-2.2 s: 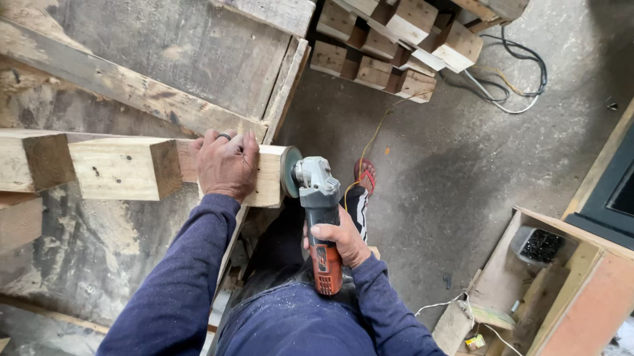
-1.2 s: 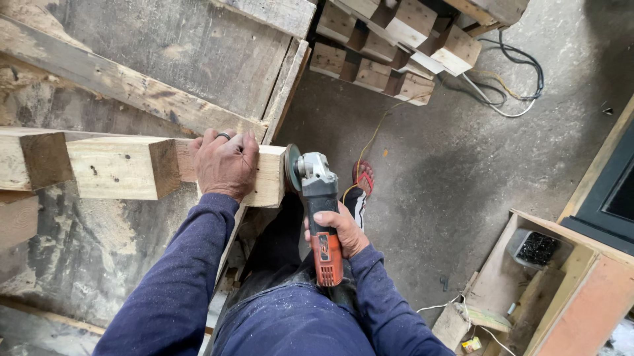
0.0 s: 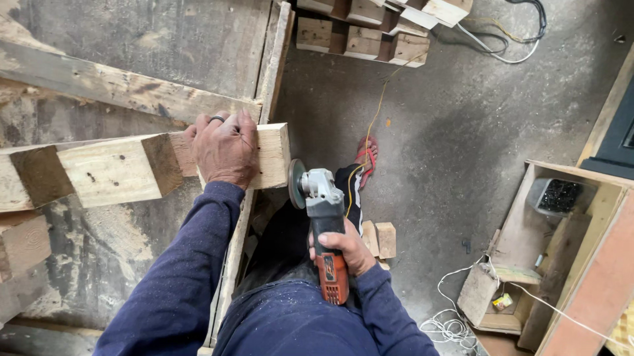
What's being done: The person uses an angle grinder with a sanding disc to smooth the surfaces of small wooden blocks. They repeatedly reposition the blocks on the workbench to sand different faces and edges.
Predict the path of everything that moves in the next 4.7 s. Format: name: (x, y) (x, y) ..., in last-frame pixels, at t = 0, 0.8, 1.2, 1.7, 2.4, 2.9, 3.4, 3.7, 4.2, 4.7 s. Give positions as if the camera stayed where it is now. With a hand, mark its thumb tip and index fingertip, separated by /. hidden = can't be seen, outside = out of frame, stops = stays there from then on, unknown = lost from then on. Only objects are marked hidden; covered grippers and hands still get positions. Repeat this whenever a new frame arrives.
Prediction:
orange and grey angle grinder: (327, 229) (336, 218) (337, 209) (332, 190) (333, 197) (332, 226) (330, 219) (333, 213) (357, 172) (381, 126)
left hand: (248, 95)/(249, 121) (246, 97)/(245, 123) (245, 101)/(244, 120) (246, 107)/(244, 125) (244, 103)/(244, 124) (245, 99)/(245, 124) (247, 99)/(246, 124) (245, 99)/(244, 118) (345, 241)/(339, 207) (385, 211)/(366, 179)
right hand: (323, 237)/(316, 233) (335, 217)/(327, 211) (335, 208)/(327, 206) (332, 198)/(325, 203) (331, 202)/(324, 208) (329, 236)/(319, 226) (328, 226)/(320, 222) (331, 220)/(323, 214) (359, 164)/(343, 164) (387, 108)/(368, 104)

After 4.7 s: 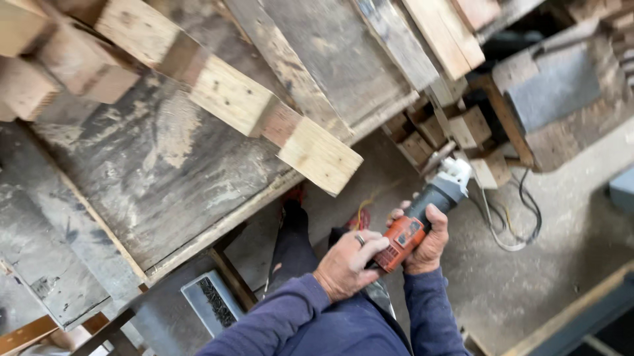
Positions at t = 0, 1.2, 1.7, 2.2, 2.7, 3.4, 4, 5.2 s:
orange and grey angle grinder: (421, 216) (430, 229) (444, 240) (395, 232) (392, 238) (353, 252) (339, 256) (338, 258)
wooden strip with three attached blocks: (230, 97) (283, 88) (232, 97) (227, 81) (227, 81) (227, 83) (251, 101) (253, 101)
left hand: (382, 273)/(389, 241) (307, 74)/(250, 40) (244, 57)/(186, 72) (327, 248)/(343, 209) (338, 272)/(361, 261) (299, 184)/(345, 131) (371, 157)/(362, 138) (376, 155)/(359, 152)
right hand: (433, 208)/(418, 195) (440, 220)/(427, 208) (457, 232)/(443, 221) (406, 225)/(384, 219) (403, 230)/(385, 223) (355, 250)/(349, 241) (336, 261)/(332, 247) (337, 261)/(331, 248)

